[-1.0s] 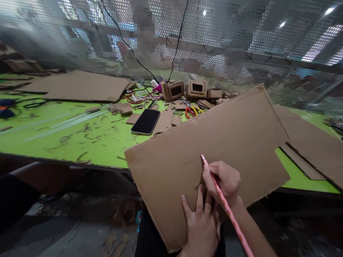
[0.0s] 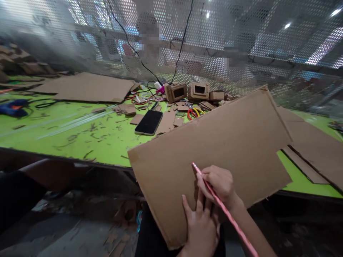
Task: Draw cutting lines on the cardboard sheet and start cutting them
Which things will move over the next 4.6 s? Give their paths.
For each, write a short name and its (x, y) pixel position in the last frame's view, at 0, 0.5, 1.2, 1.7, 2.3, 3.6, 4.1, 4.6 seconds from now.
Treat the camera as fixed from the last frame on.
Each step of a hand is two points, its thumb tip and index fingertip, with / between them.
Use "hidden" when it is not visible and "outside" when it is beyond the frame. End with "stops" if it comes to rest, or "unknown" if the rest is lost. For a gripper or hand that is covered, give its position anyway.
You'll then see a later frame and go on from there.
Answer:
pink pencil: (225, 209) (255, 205) (235, 197) (228, 208) (226, 206) (253, 202) (237, 203) (241, 202)
right hand: (201, 174)/(203, 184) (222, 167)/(227, 181) (236, 188)/(217, 171) (209, 183)/(213, 185) (208, 183)/(212, 187) (223, 177)/(230, 183) (213, 178)/(215, 187) (216, 175)/(222, 186)

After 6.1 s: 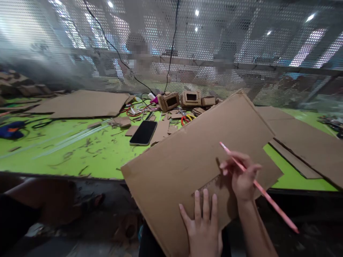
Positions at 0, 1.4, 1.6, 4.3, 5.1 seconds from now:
large notched cardboard sheet: (200, 166) (199, 167) (201, 166) hidden (218, 152)
pink pencil: (257, 185) (232, 206) (229, 207) (207, 218) (235, 185)
clear plastic triangle ruler: (210, 188) (207, 192) hidden hidden (213, 154)
right hand: (261, 169)/(229, 159) (204, 167)/(201, 172) (205, 164)/(203, 167) (184, 179)/(184, 185) (217, 168)/(214, 158)

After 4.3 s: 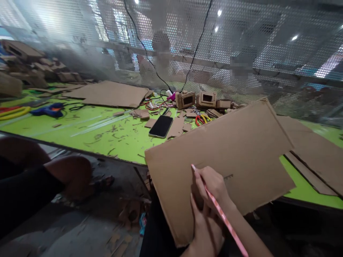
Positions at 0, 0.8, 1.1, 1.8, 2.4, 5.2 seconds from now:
pink pencil: (219, 210) (239, 191) (236, 199) (234, 208) (238, 206) (221, 159)
clear plastic triangle ruler: hidden (221, 159) (220, 164) (217, 172) (219, 172) (217, 167)
right hand: (200, 173)/(199, 178) (229, 170)/(226, 160) (228, 172)/(225, 161) (225, 180)/(222, 169) (225, 180)/(222, 168) unknown

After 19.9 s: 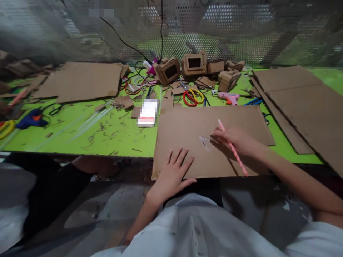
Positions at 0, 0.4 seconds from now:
pink pencil: (233, 148) (225, 167)
clear plastic triangle ruler: (208, 143) (205, 150)
left hand: (196, 181)/(194, 157) (181, 170)/(194, 157)
right hand: (218, 141)/(212, 137) (213, 163)/(208, 159)

